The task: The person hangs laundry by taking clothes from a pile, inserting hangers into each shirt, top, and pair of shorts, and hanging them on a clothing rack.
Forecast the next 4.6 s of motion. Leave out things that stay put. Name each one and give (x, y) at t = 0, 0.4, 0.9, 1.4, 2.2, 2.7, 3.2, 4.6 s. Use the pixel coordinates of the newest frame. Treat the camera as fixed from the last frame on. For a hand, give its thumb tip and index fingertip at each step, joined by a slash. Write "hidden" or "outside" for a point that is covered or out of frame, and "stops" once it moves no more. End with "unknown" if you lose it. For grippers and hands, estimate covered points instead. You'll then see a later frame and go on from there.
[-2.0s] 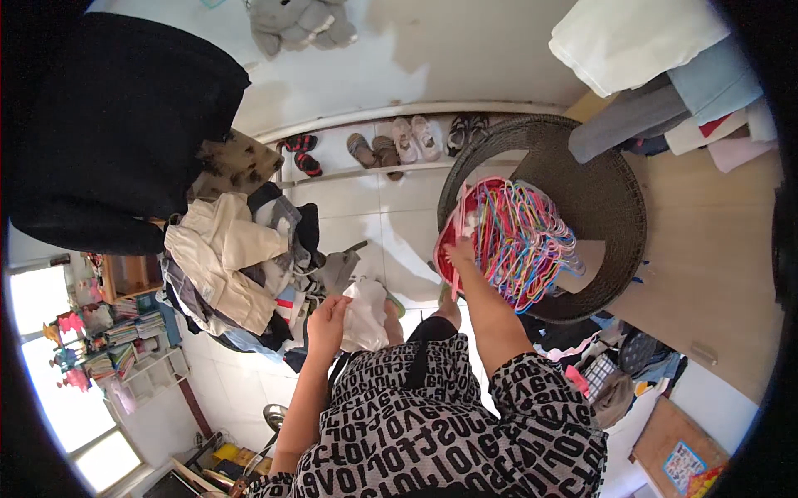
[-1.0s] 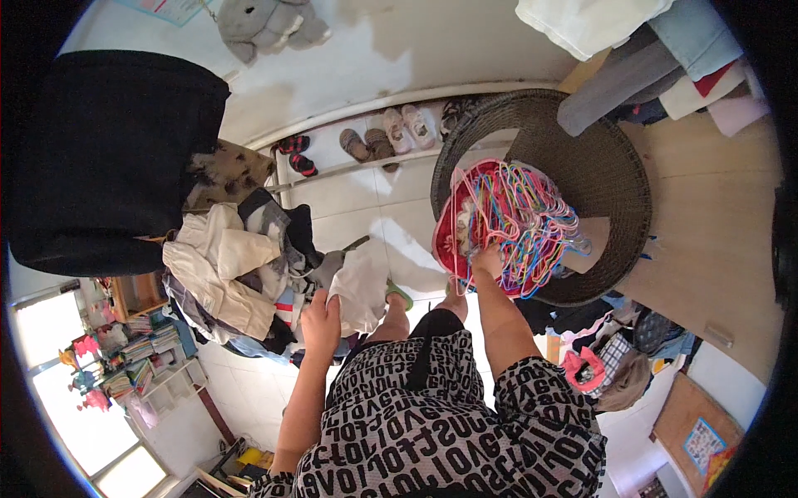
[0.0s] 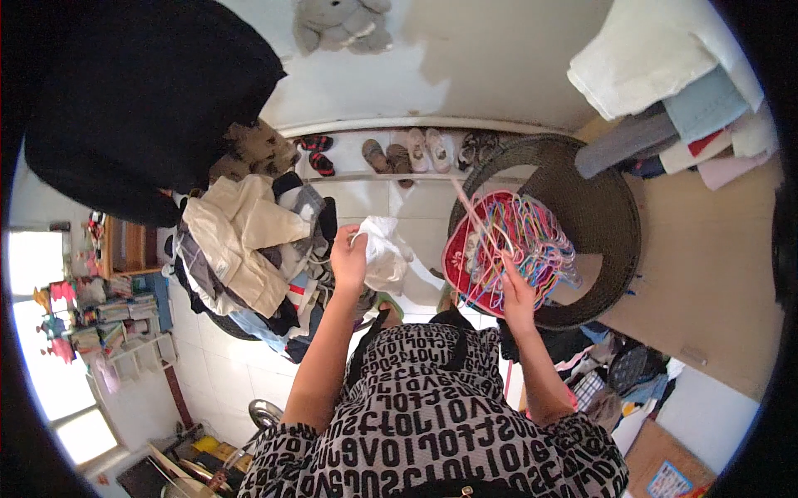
white printed T-shirt: (383, 254) (385, 212) (320, 183) (365, 130) (418, 99) (395, 168) (407, 156) hidden
light pink hanger: (490, 243) (443, 258) (408, 230) (433, 182) (474, 156) (450, 139) (524, 114) hidden
left hand: (364, 235)/(361, 229) (374, 203)/(367, 197) (350, 185)/(345, 173) (375, 204)/(370, 182) (428, 248)/(404, 221) (315, 172)/(270, 134) (255, 149)/(250, 147) (374, 85)/(377, 83)
right hand: (504, 276)/(506, 257) (468, 289)/(460, 262) (436, 251)/(426, 221) (441, 197)/(441, 163) (461, 147)/(465, 128) (475, 149)/(461, 138) (549, 127)/(539, 115) unknown

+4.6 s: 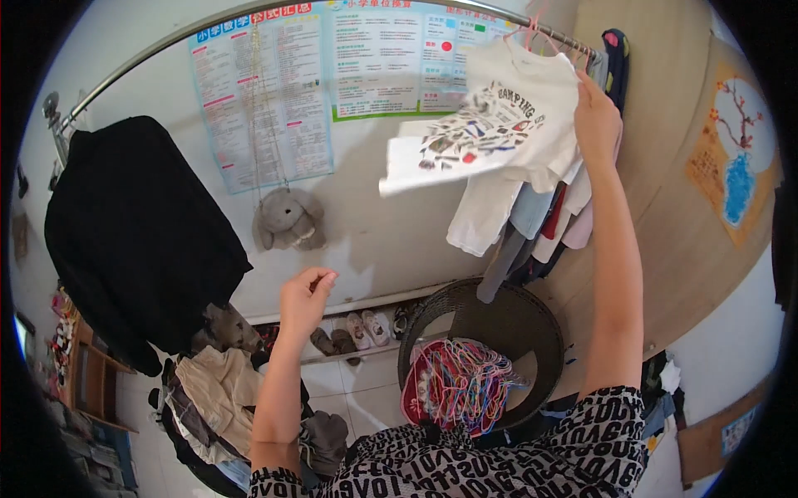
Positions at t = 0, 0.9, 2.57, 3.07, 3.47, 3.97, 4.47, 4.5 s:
white printed T-shirt: (493, 124) (441, 196) stops
light pink hanger: (534, 44) hidden hidden hidden hidden hidden (522, 65) (522, 65)
beige shorts: (224, 388) (226, 397) (379, 413) (376, 423) (370, 408) (345, 383) (359, 323) (359, 318)
pink hanger: hidden hidden (422, 396) (419, 402) (426, 395) (411, 388) (400, 349) (402, 346)
left hand: (330, 277)/(330, 276) (228, 424)/(214, 421) (358, 408)/(357, 401) (366, 423)/(368, 420) (356, 406)/(348, 395) (327, 372)/(312, 367) (362, 391)/(344, 364) (357, 391)/(339, 365)
right hand: (583, 87)/(580, 75) (355, 370)/(351, 363) (431, 408)/(431, 409) (422, 397)/(431, 398) (424, 381)/(422, 385) (417, 389)/(404, 381) (392, 333)/(387, 337) (393, 329)/(389, 334)

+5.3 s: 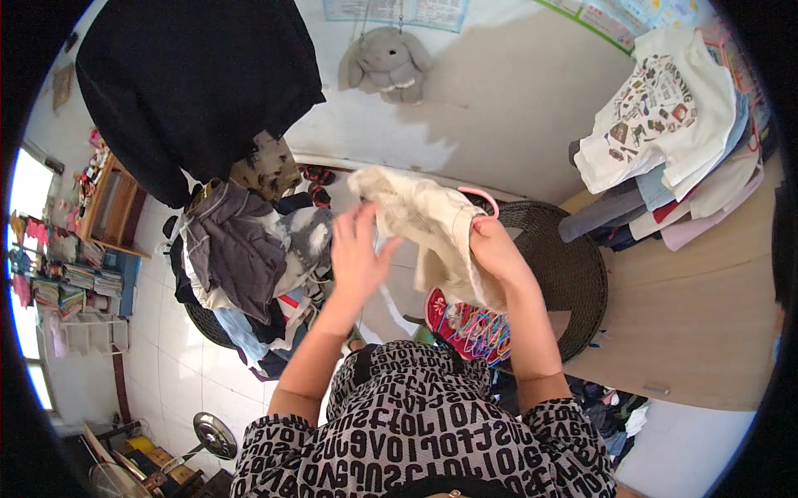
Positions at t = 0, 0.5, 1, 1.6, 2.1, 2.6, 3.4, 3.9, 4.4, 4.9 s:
beige shorts: (430, 230) (440, 224) (459, 209) (695, 73) (616, 172) stops
pink hanger: (476, 212) (515, 201) (477, 139) hidden hidden hidden hidden hidden hidden hidden
dark gray garment: (234, 247) (234, 247) (234, 247) (234, 247) (234, 247) (240, 255) (391, 237) (397, 296) (397, 292) (381, 306)
left hand: (393, 241)/(372, 201) (347, 218)/(342, 205) (381, 160)/(384, 150) (421, 119)/(410, 93) (289, 210)/(273, 191) (198, 260)/(190, 263) (396, 276)/(378, 255) (392, 285)/(396, 286) (376, 301)/(383, 296) (365, 311)/(375, 295)
right hand: (463, 223)/(452, 214) (521, 207)/(507, 206) (576, 214)/(584, 188) unknown

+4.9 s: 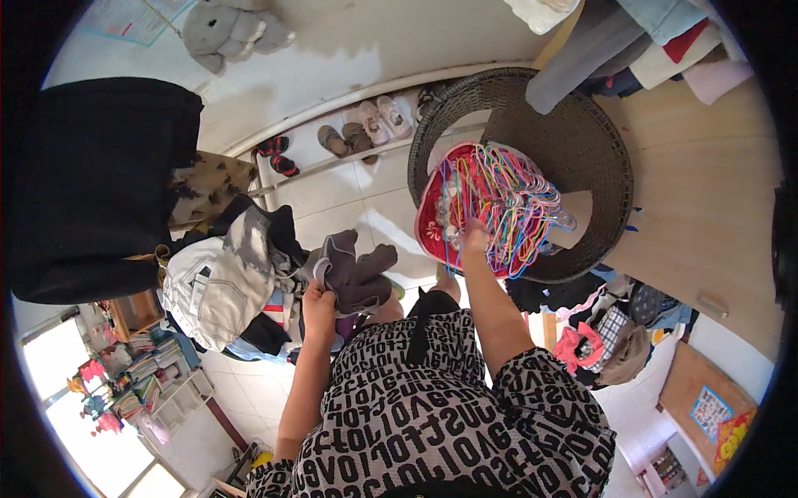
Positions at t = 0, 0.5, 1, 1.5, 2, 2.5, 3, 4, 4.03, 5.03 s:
dark gray garment: (355, 274) (349, 273) (346, 276) (346, 296) (412, 268) (406, 255) (404, 258) (380, 257) (376, 257) (399, 245)
blue wire hanger: (451, 218) (427, 236) (421, 234) (408, 236) (413, 240) (423, 236) (416, 232) (396, 233) (394, 234) (437, 232)
left hand: (333, 295)/(337, 272) (325, 298)/(327, 280) (323, 307)/(325, 289) (323, 296)/(319, 288) (405, 262)/(410, 268) (410, 251)/(422, 262) (392, 238)/(404, 254) (367, 215)/(375, 245) (367, 216)/(373, 246) (436, 242)/(432, 235)
right hand: (473, 217)/(470, 219) (464, 205)/(473, 200) (442, 208)/(456, 208) (449, 204)/(449, 209) (453, 199)/(453, 204) (461, 198)/(458, 193) (469, 192)/(471, 186) (491, 200)/(486, 187) (491, 202)/(484, 188) (434, 229)/(443, 218)

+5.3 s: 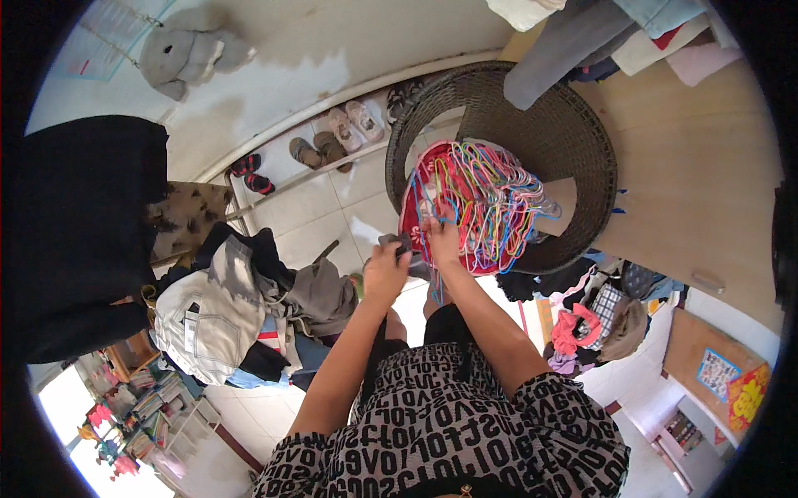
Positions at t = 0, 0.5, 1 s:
dark gray garment: (405, 255) (348, 305) (358, 323)
blue wire hanger: (426, 237) (394, 233) (389, 233)
left hand: (406, 257)/(398, 246) (337, 307)/(333, 308) (335, 338)/(337, 331)
right hand: (427, 219)/(434, 210) (402, 228)/(408, 212) (468, 212)/(481, 207)

